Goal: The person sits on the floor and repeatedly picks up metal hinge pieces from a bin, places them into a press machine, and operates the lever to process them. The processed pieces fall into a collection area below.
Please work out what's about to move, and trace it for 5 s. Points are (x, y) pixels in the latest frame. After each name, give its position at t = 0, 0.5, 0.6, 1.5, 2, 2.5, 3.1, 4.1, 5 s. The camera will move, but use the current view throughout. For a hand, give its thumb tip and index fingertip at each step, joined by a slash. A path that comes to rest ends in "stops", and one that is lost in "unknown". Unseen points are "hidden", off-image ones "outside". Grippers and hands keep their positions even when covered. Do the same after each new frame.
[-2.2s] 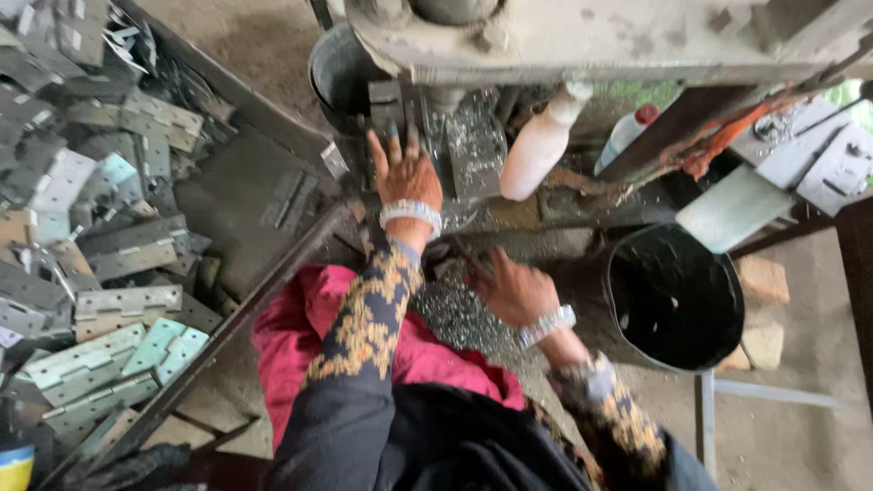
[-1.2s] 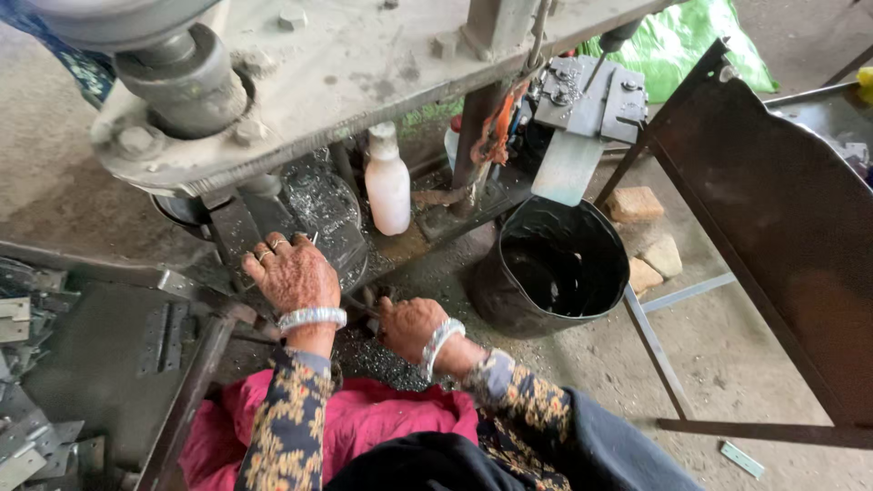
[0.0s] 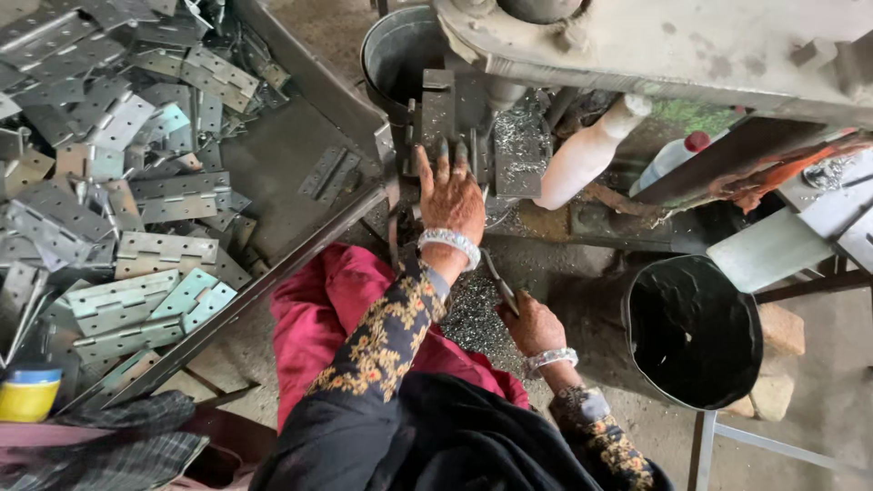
metal press lever: (502, 289) (504, 290) (502, 275) (504, 263) (496, 255) (491, 256) (494, 257) (499, 285) (501, 275)
dark steel hinge: (329, 173) (329, 173) (329, 173) (329, 173) (342, 169) (326, 161) (453, 169) (460, 147) (459, 135)
left hand: (479, 184)/(463, 156) (468, 180)/(466, 160) (467, 179)/(465, 163) (397, 188)/(392, 166) (349, 185)/(325, 164) (319, 178)/(308, 155) (466, 193)/(458, 179) (478, 184)/(463, 165) (470, 166)/(463, 144)
right hand: (495, 306)/(515, 297) (496, 308)/(515, 300) (505, 303)/(523, 292) (522, 276)/(542, 244) (517, 255)/(535, 229) (511, 256)/(530, 240) (510, 269)/(528, 241) (498, 303)/(512, 294) (506, 300)/(516, 285)

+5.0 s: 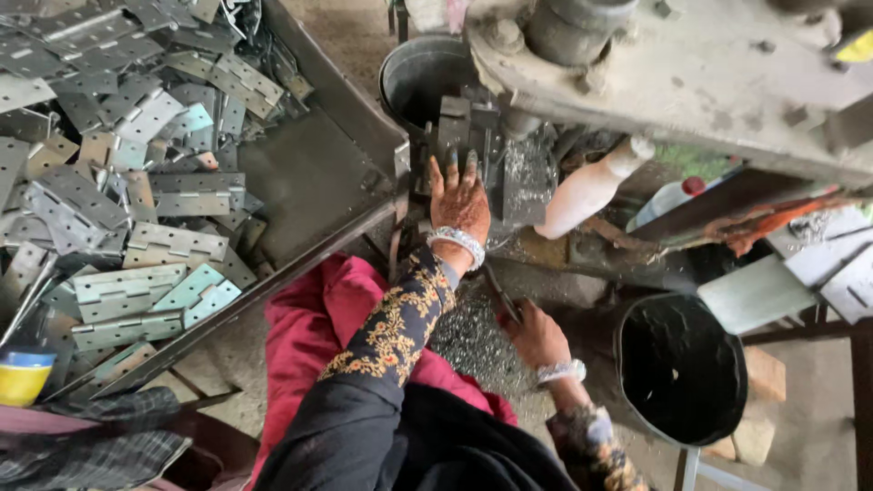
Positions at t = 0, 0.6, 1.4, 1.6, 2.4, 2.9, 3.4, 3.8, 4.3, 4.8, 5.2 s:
metal press lever: (502, 297) (498, 281) (506, 297) (521, 293) (498, 309) (499, 305) (496, 306) (492, 302) (503, 289) (494, 289) (508, 287)
dark steel hinge: (472, 161) (466, 142) hidden hidden hidden hidden hidden hidden hidden hidden hidden
left hand: (479, 191)/(474, 169) (479, 189)/(475, 175) (502, 207)/(502, 201) (500, 207)/(492, 220) (484, 198)/(471, 190) (491, 194)/(477, 172) (481, 183)/(475, 160) (480, 168)/(473, 152) (470, 322)/(462, 301) (483, 359)/(476, 343) (468, 340)/(462, 334)
right hand: (506, 322)/(515, 308) (502, 319)/(518, 304) (523, 297)/(542, 266) (522, 307)/(540, 280) (500, 327)/(512, 312) (498, 323)/(516, 306) (493, 325)/(510, 318) (490, 325)/(513, 310) (507, 312)/(528, 291) (510, 301)/(521, 291) (515, 297)/(528, 288)

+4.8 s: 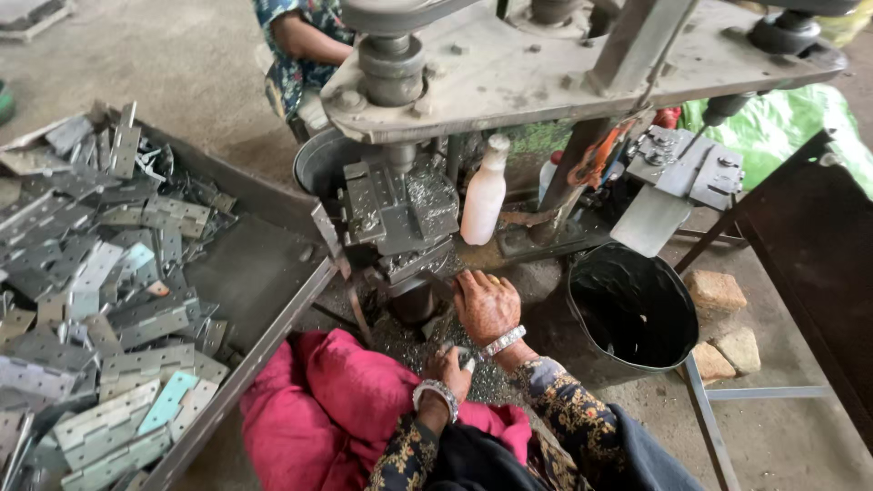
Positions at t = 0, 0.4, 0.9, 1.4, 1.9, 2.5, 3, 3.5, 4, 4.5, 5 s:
metal press lever: (439, 286) (446, 278) (432, 275) (426, 274) (424, 273) (427, 272) (430, 274) (433, 271) stops
left hand: (472, 363)/(462, 353) (455, 354)/(450, 352) (443, 348)/(438, 350) (437, 345)/(431, 346) (436, 343)/(429, 344) (436, 341)/(428, 341) (434, 347)/(429, 344) stops
right hand: (456, 291)/(461, 279) (455, 284)/(462, 273) (446, 280)/(453, 268) (434, 282)/(441, 265) (433, 282)/(439, 264) (437, 283)/(443, 264) (438, 277)/(448, 269) (443, 275)/(451, 264) stops

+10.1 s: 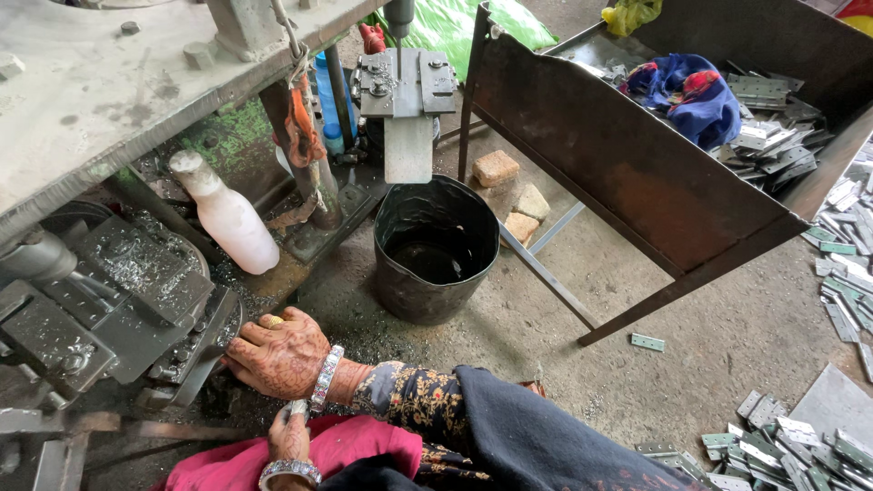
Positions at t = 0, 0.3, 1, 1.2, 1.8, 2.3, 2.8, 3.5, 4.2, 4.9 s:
metal press lever: (207, 364) (207, 365) (206, 365) (205, 367) (206, 365) (213, 359) (211, 364) (238, 372) (251, 360) (273, 371)
left hand: (298, 402)/(300, 401) (296, 404)/(300, 401) (296, 406)/(300, 401) (297, 405)/(300, 401) (292, 407)/(294, 403) (286, 413)/(290, 412) (283, 426)/(288, 419) (317, 407)/(315, 408) (318, 400)/(315, 399) outside
right hand: (229, 365)/(233, 346) (229, 368)/(235, 352) (227, 370)/(233, 354) (226, 371)/(231, 353) (231, 370)/(235, 354) (238, 365)/(246, 350) (242, 371)/(238, 354) (267, 375)/(269, 364) (282, 355)/(286, 344) (305, 345)/(284, 342)

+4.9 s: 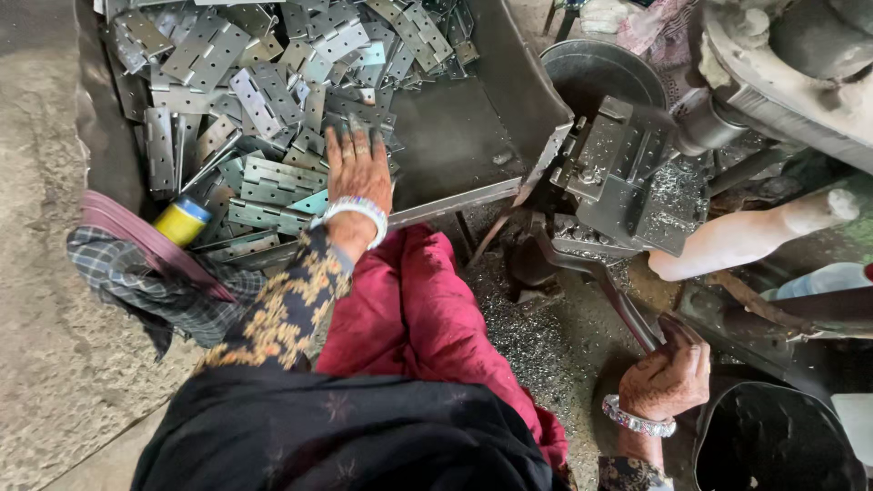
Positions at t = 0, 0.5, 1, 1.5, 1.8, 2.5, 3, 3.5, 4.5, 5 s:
shiny steel hinge: hidden hidden hidden (463, 157) (468, 167) (465, 153) (456, 163) (459, 189) (604, 370) (641, 332)
grey perforated hinge: hidden (374, 116) (358, 104) (425, 140) (429, 140) hidden hidden (452, 159) stops
left hand: (387, 177)/(371, 134) (392, 167)/(379, 106) (387, 135)/(382, 99) (448, 149)/(446, 128) (461, 162)/(455, 135) (445, 166)/(444, 167) (425, 163)/(425, 167) (436, 204)/(444, 191) (595, 360)/(595, 327) (621, 337)/(637, 315)
right hand: (674, 343)/(670, 321) (677, 337)/(664, 325) (670, 348)/(660, 329) (673, 351)/(667, 335) (674, 359)/(665, 336) (674, 364)/(666, 338) (668, 361)/(665, 337) (665, 363)/(665, 340) (646, 377)/(635, 330) (639, 355)/(650, 313)

